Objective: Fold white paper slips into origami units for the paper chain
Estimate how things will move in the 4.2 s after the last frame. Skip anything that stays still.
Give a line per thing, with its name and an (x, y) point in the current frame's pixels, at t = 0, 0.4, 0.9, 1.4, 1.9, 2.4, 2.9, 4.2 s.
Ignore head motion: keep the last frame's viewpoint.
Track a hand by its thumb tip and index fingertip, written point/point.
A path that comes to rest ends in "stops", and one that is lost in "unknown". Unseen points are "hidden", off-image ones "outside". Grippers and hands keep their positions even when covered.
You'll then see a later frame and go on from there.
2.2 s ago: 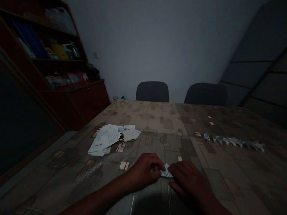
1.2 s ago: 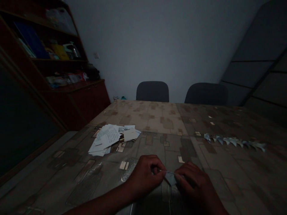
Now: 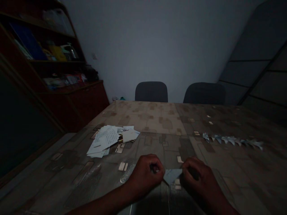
small folded white paper slip: (171, 176) (171, 179) (173, 178) (176, 170) (169, 171) (168, 176) (171, 173) (169, 172)
left hand: (161, 172)/(163, 177) (162, 173)/(165, 176) (161, 173)/(164, 177) (164, 164)/(166, 155) (162, 162)/(163, 161) (163, 165)/(164, 167) (166, 175)/(168, 160) (171, 188)/(170, 161)
right hand: (185, 169)/(186, 177) (178, 172)/(178, 178) (178, 171)/(179, 178) (182, 163)/(184, 173) (177, 181)/(172, 164) (178, 174)/(175, 176) (181, 172)/(178, 172) (180, 177)/(176, 179)

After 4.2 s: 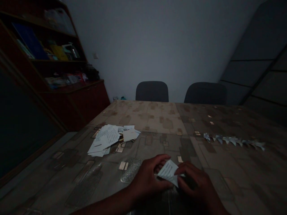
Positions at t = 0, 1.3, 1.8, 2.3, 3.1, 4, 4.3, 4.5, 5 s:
small folded white paper slip: (170, 172) (172, 174) (172, 177) (169, 176) (168, 174) stops
left hand: (172, 187)/(170, 161) (165, 176)/(166, 177) (167, 181)/(165, 180) (164, 180)/(162, 183) (163, 179)/(160, 177) (162, 176)/(158, 178) (162, 178)/(158, 177) (161, 178)/(157, 174) (161, 178)/(158, 171)
right hand: (180, 177)/(177, 179) (180, 176)/(172, 175) (180, 176)/(171, 179) (180, 183)/(173, 181) (175, 173)/(177, 177) stops

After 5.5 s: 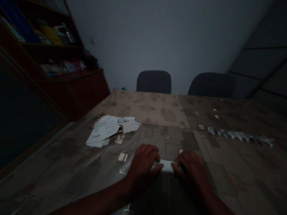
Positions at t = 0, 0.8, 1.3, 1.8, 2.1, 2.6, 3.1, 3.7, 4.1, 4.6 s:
left hand: (161, 166)/(159, 162) (161, 181)/(163, 177) (162, 184)/(167, 172) (163, 189)/(167, 173) (162, 189)/(164, 173) (160, 189)/(163, 173) (160, 188)/(163, 173) (157, 185)/(164, 175) (155, 181)/(162, 174) (163, 177)/(169, 173)
right hand: (174, 164)/(177, 168) (174, 165)/(176, 169) (175, 165)/(176, 168) (175, 164)/(176, 168) (175, 164)/(176, 167) (176, 163)/(177, 165) (172, 172)/(168, 175) (174, 173)/(168, 174) (183, 180)/(175, 176) (184, 179)/(177, 176)

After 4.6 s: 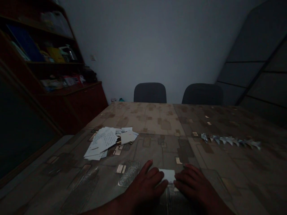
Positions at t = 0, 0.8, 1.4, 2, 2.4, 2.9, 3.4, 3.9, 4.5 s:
left hand: (162, 187)/(168, 183) (151, 185)/(160, 183) (163, 175)/(167, 173) (162, 175)/(166, 162) (164, 176)/(159, 180) (167, 180)/(161, 185) (161, 172)/(158, 179) (163, 176)/(159, 182) (162, 175)/(159, 180)
right hand: (182, 187)/(175, 185) (175, 183)/(173, 174) (174, 182)/(178, 189) (177, 180)/(179, 187) (178, 179)/(176, 167) (176, 179)/(177, 185) (183, 171)/(183, 177) (181, 173)/(178, 173) (180, 172)/(177, 172)

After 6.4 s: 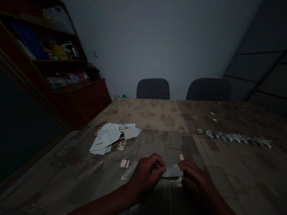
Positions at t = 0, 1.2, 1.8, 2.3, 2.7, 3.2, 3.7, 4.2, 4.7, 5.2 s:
left hand: (164, 169)/(164, 171) (164, 174)/(164, 179) (164, 175)/(161, 174) (163, 172)/(159, 172) (163, 173)/(159, 171) (159, 171)/(159, 172) (159, 171)/(158, 170) (166, 174)/(164, 176) (164, 179)/(165, 182) (163, 181)/(166, 180)
right hand: (182, 177)/(174, 175) (186, 186)/(173, 176) (178, 173)/(179, 179) (178, 173)/(180, 177) (177, 174)/(180, 177) (176, 170)/(179, 175) (176, 169)/(178, 175) (176, 170)/(178, 173) (181, 172)/(176, 172) (182, 178)/(176, 181)

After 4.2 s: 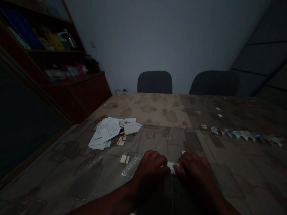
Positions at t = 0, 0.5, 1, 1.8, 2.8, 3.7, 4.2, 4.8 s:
small folded white paper slip: (171, 168) (171, 168) (171, 168) (170, 168) (169, 168) (170, 168) (169, 171) (171, 179)
left hand: (167, 170)/(165, 172) (165, 175)/(166, 178) (164, 177)/(167, 177) (160, 177)/(164, 176) (156, 177)/(163, 174) (168, 174)/(169, 163) (165, 169)/(164, 172) (167, 173)/(165, 175)
right hand: (178, 166)/(180, 170) (183, 169)/(178, 169) (184, 175)/(178, 178) (181, 175)/(178, 179) (176, 176)/(169, 175) (184, 172)/(179, 163) (180, 180)/(175, 181) (182, 172)/(179, 180)

